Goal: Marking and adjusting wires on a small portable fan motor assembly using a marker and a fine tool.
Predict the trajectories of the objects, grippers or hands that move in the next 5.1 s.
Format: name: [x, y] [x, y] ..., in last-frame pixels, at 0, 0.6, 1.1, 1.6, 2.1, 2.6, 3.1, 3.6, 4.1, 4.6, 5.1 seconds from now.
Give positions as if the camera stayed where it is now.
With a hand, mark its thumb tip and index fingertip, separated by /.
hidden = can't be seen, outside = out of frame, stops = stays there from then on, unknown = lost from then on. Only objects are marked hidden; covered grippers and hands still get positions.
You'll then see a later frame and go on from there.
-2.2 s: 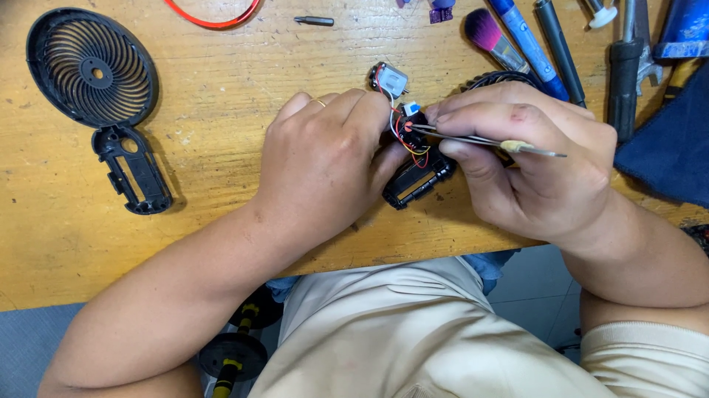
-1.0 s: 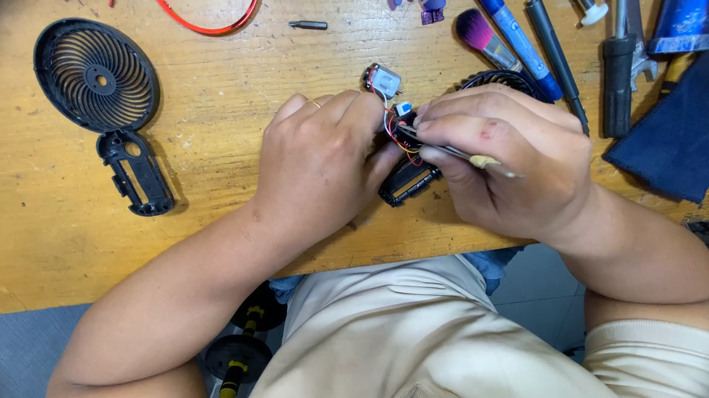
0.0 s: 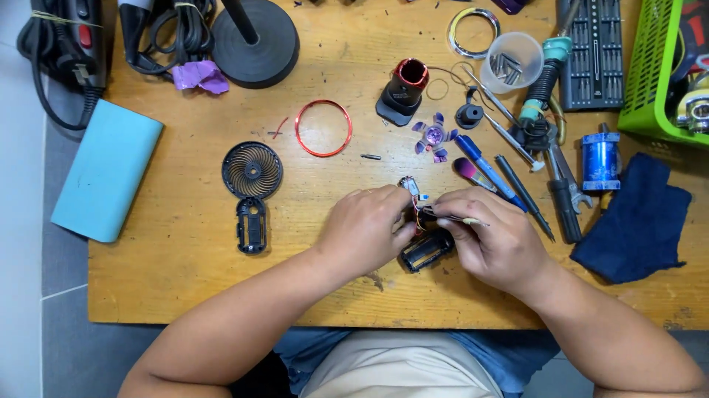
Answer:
metal tweezers with taped handle: [454, 218] [454, 220] [454, 222] [456, 222] [457, 224] [452, 225] [450, 224] [451, 225] [446, 224] [497, 207] [491, 176]
left hand: [410, 228]/[401, 217] [408, 231]/[398, 220] [409, 226]/[400, 212] [409, 227]/[400, 212] [409, 227]/[400, 213] [410, 228]/[400, 215] [413, 230]/[396, 219] [414, 229]/[397, 219] [419, 230]/[397, 220] [411, 227]/[394, 217] [394, 220]/[387, 208]
right hand: [435, 214]/[428, 212] [432, 215]/[426, 212] [438, 219]/[432, 211] [439, 219]/[435, 213] [437, 218]/[434, 214] [435, 220]/[430, 211] [432, 222]/[431, 210] [433, 220]/[431, 210] [429, 221]/[429, 209] [469, 204]/[470, 195] [464, 172]/[463, 167]

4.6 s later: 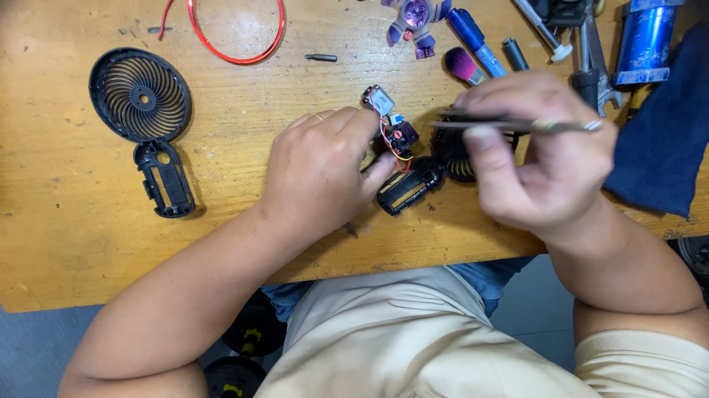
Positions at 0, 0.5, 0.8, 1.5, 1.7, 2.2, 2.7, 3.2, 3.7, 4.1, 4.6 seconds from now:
wired fan motor and battery assembly: [397, 132] [385, 121] [384, 119] [382, 119] [385, 118] [384, 117] [390, 128] [383, 125] [382, 125] [385, 128] [386, 131]
metal tweezers with taped handle: [515, 126] [503, 72] [438, 32] [454, 57] [503, 119] [452, 159] [452, 160] [441, 165] [438, 164] [442, 177] [445, 166]
left hand: [388, 154]/[365, 144] [366, 147]/[355, 131] [371, 148]/[354, 124] [366, 155]/[358, 132] [372, 151]/[361, 130] [375, 159]/[353, 144] [387, 164]/[387, 73] [389, 149]/[376, 109] [388, 148]/[378, 111] [391, 148]/[378, 113] [390, 151]/[374, 121]
right hand: [473, 124]/[474, 109] [462, 68]/[461, 61] [434, 34]/[424, 13] [443, 49]/[437, 32] [446, 110]/[439, 105] [414, 132]/[415, 123] [411, 131]/[419, 119] [401, 130]/[402, 120] [400, 127]/[398, 112] [410, 133]/[396, 118] [404, 136]/[404, 122]

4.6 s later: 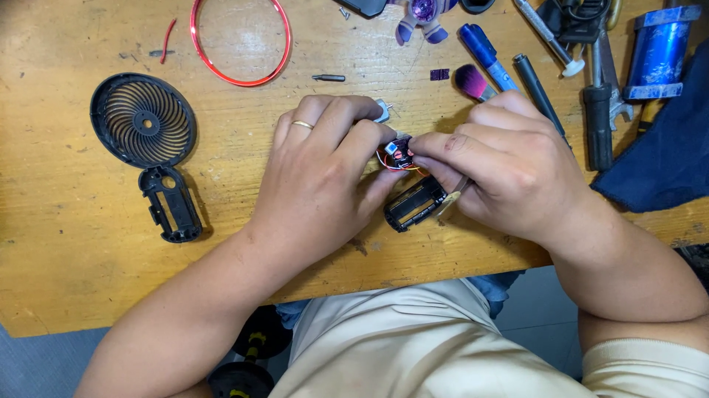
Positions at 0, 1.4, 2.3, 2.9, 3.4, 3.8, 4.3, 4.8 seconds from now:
metal tweezers with taped handle: [459, 188] [533, 141] [453, 183] [452, 190] [445, 193] [445, 204] [489, 171] [570, 133]
left hand: [401, 170]/[385, 142] [388, 188]/[398, 124] [393, 163]/[384, 149] [395, 165]/[381, 154] [399, 169]/[381, 150] [398, 164]/[374, 154] [400, 170]/[374, 155] [415, 198]/[385, 151]
right hand: [416, 157]/[416, 143] [499, 136]/[478, 125] [419, 152]/[410, 133] [415, 155]/[409, 134] [417, 152]/[401, 135] [425, 160]/[401, 148] [444, 139]/[444, 108] [539, 138]/[503, 118]

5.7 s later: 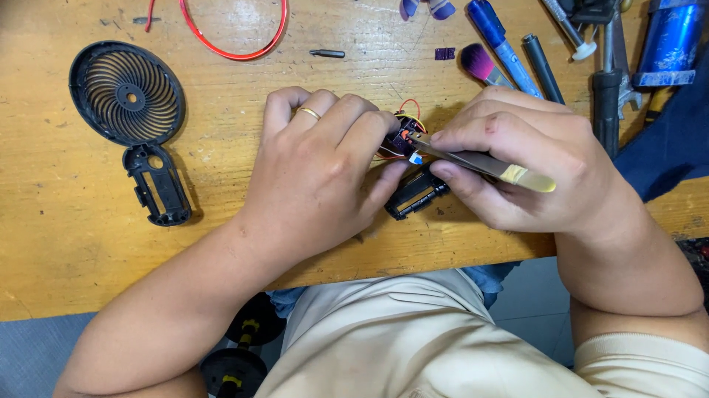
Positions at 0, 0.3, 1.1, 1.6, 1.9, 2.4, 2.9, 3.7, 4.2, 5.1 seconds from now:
wired fan motor and battery assembly: [404, 134] [405, 135] [406, 136] [412, 139] [410, 137] [409, 137] [419, 130] [423, 133] [423, 129] [420, 134]
metal tweezers with taped handle: [482, 164] [478, 164] [479, 161] [477, 152] [471, 150] [481, 156] [542, 142] [549, 151] [547, 154] [477, 162]
left hand: [403, 155]/[386, 133] [403, 152]/[388, 132] [401, 148]/[393, 133] [399, 154]/[394, 133] [399, 157]/[396, 133] [398, 157]/[393, 131] [409, 149]/[414, 137] [411, 143]/[413, 128] [414, 148]/[416, 135] [402, 145]/[409, 129]
right hand: [430, 170]/[436, 143] [429, 167]/[432, 143] [428, 157]/[434, 141] [425, 155]/[432, 139] [421, 154]/[430, 141] [431, 157]/[435, 139] [478, 138]/[487, 114] [486, 140]/[491, 118] [483, 143]/[491, 122] [432, 149]/[437, 138]

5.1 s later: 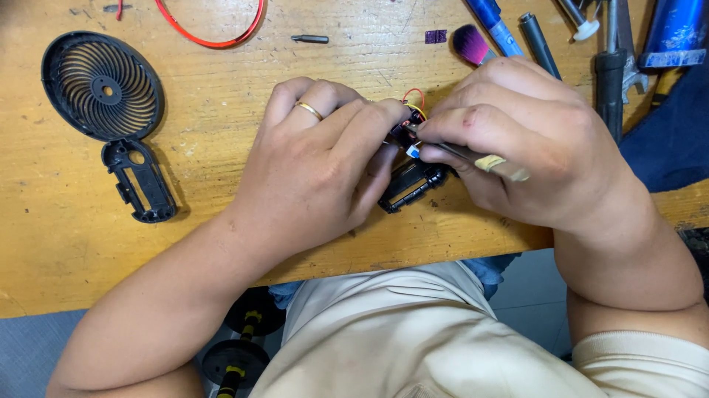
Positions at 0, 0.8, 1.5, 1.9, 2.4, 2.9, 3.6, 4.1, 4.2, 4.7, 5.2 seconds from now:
metal tweezers with taped handle: [468, 155] [464, 147] [465, 142] [443, 145] [477, 118] [492, 132] [460, 138] [471, 141] [466, 141] [552, 98] [454, 71]
left hand: [389, 138]/[396, 121] [394, 140]/[398, 121] [395, 149]/[398, 116] [390, 150]/[401, 112] [365, 152]/[396, 104] [408, 162]/[385, 114] [394, 161]/[395, 118] [366, 142]/[393, 117] [370, 140]/[395, 117] [383, 143]/[394, 116] [400, 149]/[439, 88]
right hand: [420, 142]/[424, 130] [419, 143]/[428, 127] [424, 147]/[434, 131] [414, 148]/[419, 138] [440, 130]/[438, 121] [442, 143]/[445, 124] [423, 136]/[424, 129] [427, 140]/[431, 130] [428, 144]/[435, 137] [498, 96]/[491, 58] [442, 94]/[425, 39]

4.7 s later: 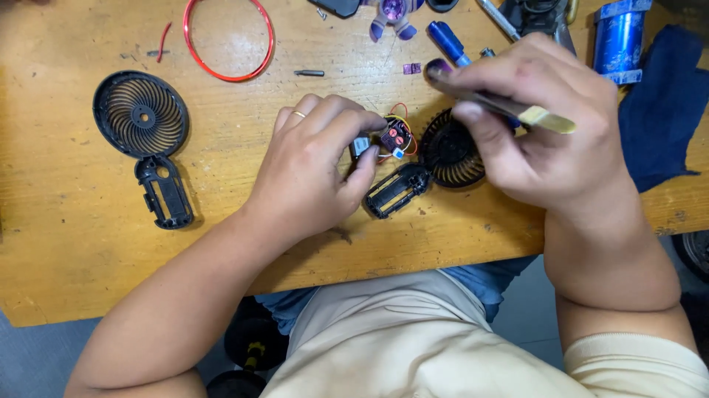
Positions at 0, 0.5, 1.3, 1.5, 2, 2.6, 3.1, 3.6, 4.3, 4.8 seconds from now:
wired fan motor and battery assembly: [393, 136] [394, 139] [364, 140] [371, 133] [373, 132] [377, 131] [374, 132] stops
metal tweezers with taped handle: [501, 106] [427, 93] [398, 99] stops
blue marker pen: [464, 63] [464, 63] [464, 63] [472, 66] [495, 77] [493, 37] [504, 106] [522, 135] [483, 166] [479, 171]
blue marker cap: [445, 40] [445, 40] [445, 40] [448, 42] [457, 58] [470, 24] [450, 39] stops
left hand: [373, 154]/[381, 130] [387, 159]/[416, 106] [374, 153]/[363, 135] [378, 155]/[370, 129] [379, 155]/[375, 123] [384, 155]/[381, 125] [373, 154]/[380, 114] [368, 154]/[376, 118] stops
right hand: [455, 104]/[449, 77] [419, 110]/[402, 68] [534, 51]/[537, 31] [462, 77]/[472, 39] [472, 80]/[477, 49] [481, 41]/[500, 29] [495, 75]/[477, 74] [444, 155]/[433, 133] [414, 172]/[407, 147] [409, 177]/[407, 153]

